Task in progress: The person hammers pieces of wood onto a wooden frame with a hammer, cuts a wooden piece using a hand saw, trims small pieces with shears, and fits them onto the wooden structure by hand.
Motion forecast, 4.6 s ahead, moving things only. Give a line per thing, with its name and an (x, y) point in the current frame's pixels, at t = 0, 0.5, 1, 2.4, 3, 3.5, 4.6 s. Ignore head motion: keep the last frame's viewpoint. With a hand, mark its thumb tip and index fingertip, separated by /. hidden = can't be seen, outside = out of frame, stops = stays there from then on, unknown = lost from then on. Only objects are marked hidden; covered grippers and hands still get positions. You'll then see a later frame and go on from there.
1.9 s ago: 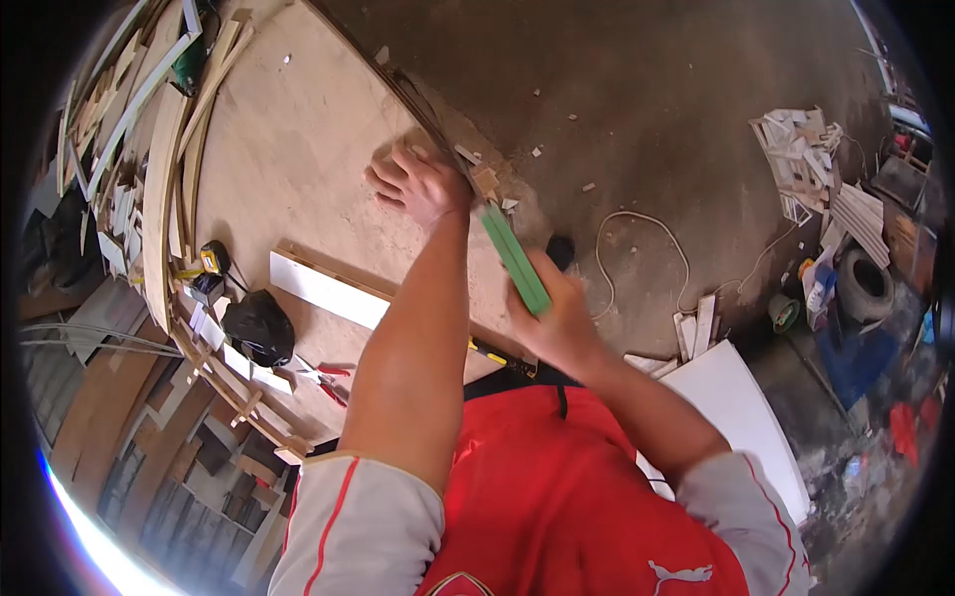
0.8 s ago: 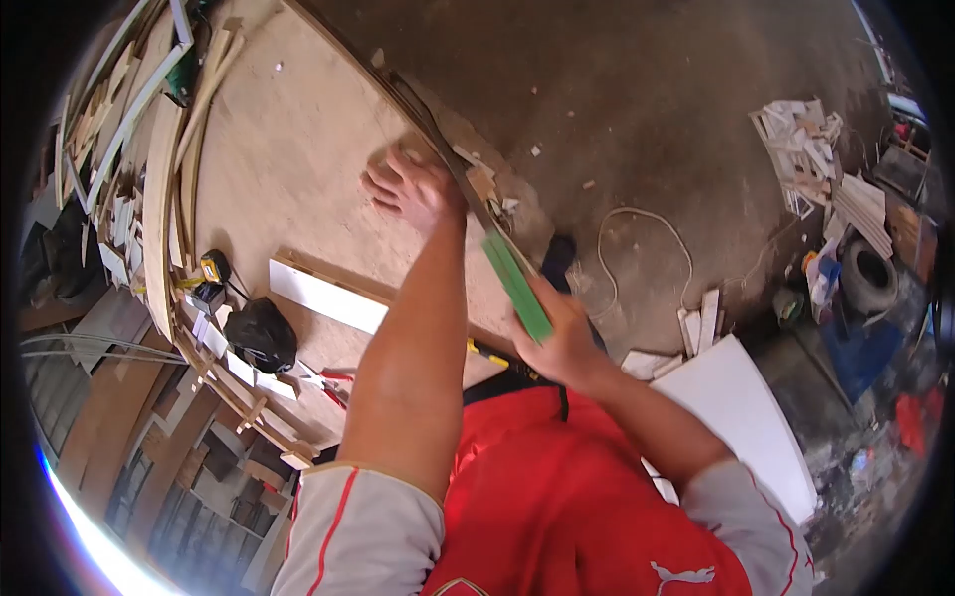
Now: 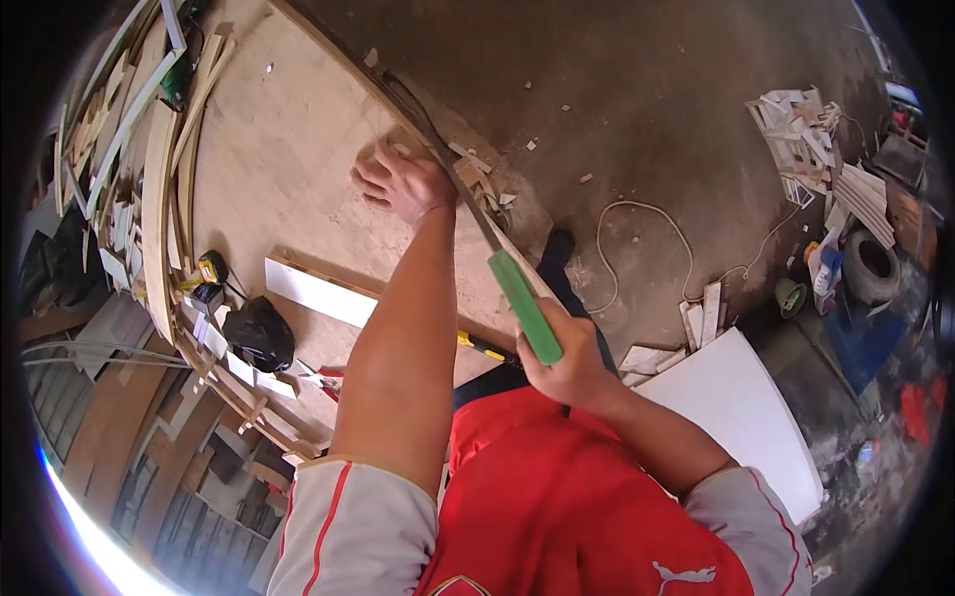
hand saw with green handle: (498, 256) (486, 229) (548, 222) (331, 178) stops
small cut wood blocks: hidden hidden hidden (332, 283) (411, 241) (580, 191) (512, 218)
left hand: (404, 151)/(382, 139) (404, 150)/(382, 140) (408, 148)/(383, 137) (334, 294)/(316, 280) (406, 254)/(388, 236) (589, 189)/(588, 200) (513, 216)/(519, 223)
right hand: (513, 317)/(518, 292) (503, 312)/(505, 287) (552, 286)/(559, 268) (387, 264)/(366, 251) (433, 197)/(435, 202) (584, 169)/(581, 177) (527, 198)/(521, 196)

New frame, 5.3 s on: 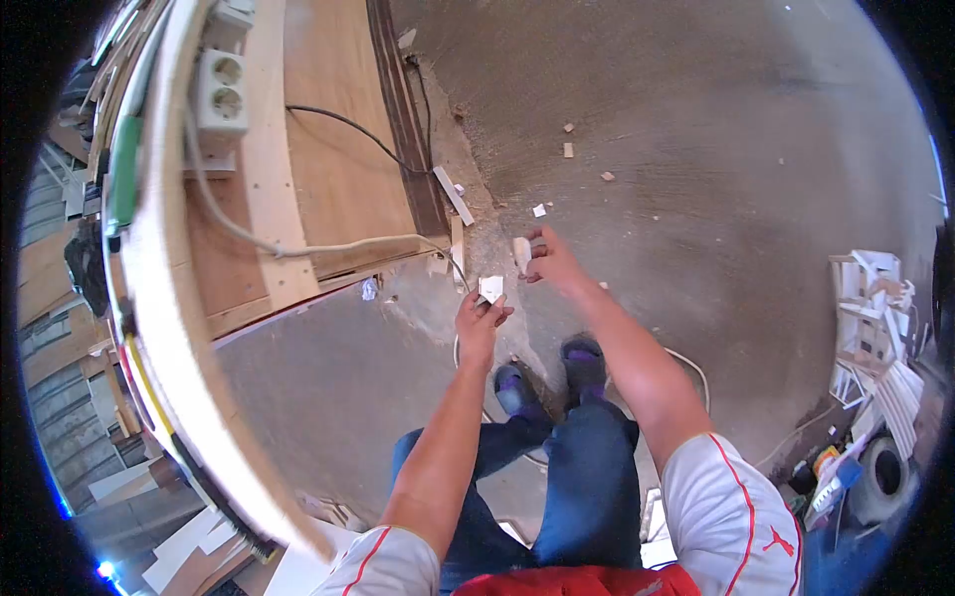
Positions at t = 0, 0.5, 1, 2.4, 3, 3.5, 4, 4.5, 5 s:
red-handled shears: (116, 335) (116, 335) (116, 335) (137, 362) (105, 381) (98, 423) (89, 428) stops
small cut wood blocks: (491, 288) outside hidden (81, 379) (75, 395) (75, 420) (61, 426) hidden hidden
white triangular wood offcut: (521, 253) outside hidden (130, 365) stops
left hand: (501, 300)/(489, 289) outside/(545, 558) unknown
right hand: (527, 269)/(521, 240) outside unknown

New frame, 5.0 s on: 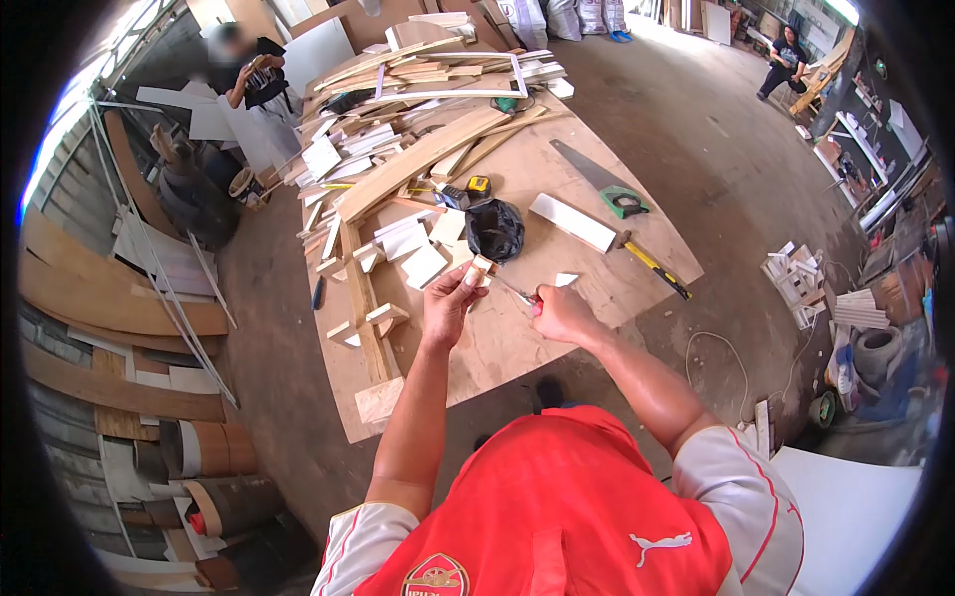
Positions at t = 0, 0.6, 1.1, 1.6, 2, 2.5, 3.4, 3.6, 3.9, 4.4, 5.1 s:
red-handled shears: (524, 297) (533, 307) (538, 327) (496, 324) (511, 325) (511, 325) (511, 325) (511, 325) (492, 324) (483, 323) (483, 323)
small cut wood blocks: (480, 270) (489, 282) (445, 299) (388, 335) (358, 347) (360, 341) (377, 318) (397, 306) (440, 299) (469, 294) (463, 298)
left hand: (473, 275)/(477, 263) (485, 286)/(488, 281) (441, 303)/(439, 301) (378, 335)/(386, 339) (349, 341)/(355, 348) (351, 347)/(353, 340) (367, 314)/(377, 319) (388, 301)/(398, 309) (427, 297)/(442, 300) (454, 292)/(467, 299) (448, 293)/(467, 307)
right hand: (539, 311)/(541, 308) (547, 319)/(548, 313) (526, 341)/(540, 317) (465, 323)/(480, 300) (364, 358)/(368, 350) (361, 348)/(368, 347) (386, 317)/(374, 336) (431, 312)/(434, 331) (485, 315)/(493, 316) (476, 292)/(479, 303) (469, 283)/(472, 288)

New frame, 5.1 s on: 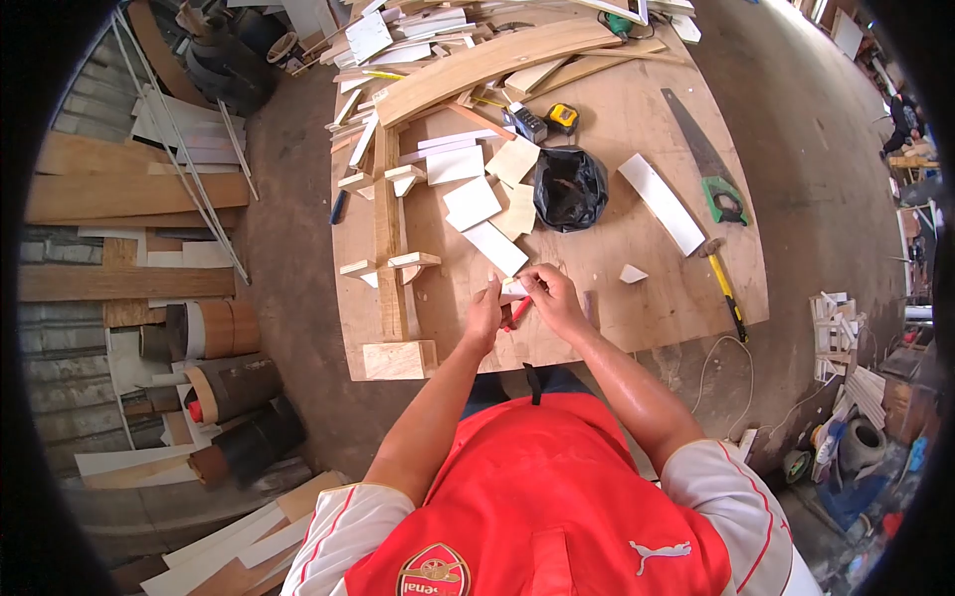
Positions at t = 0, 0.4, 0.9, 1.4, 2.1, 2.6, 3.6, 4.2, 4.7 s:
small cut wood blocks: (512, 288) (513, 281) (458, 289) (389, 298) (380, 287) (377, 286) (380, 283) (381, 285) (378, 294)
left hand: (495, 274)/(513, 296) (505, 274)/(511, 297) (446, 285)/(468, 301) (375, 300)/(387, 314) (372, 302)/(372, 291) (376, 307)/(372, 286) (378, 297)/(377, 277) (379, 298)/(376, 276) (377, 306)/(375, 287)
right hand: (525, 277)/(526, 278) (523, 269)/(521, 283) (458, 293)/(463, 282) (387, 293)/(395, 287) (385, 286)/(390, 290) (379, 292)/(387, 291) (374, 292)/(385, 288) (377, 294)/(391, 289) (374, 304)/(382, 284)

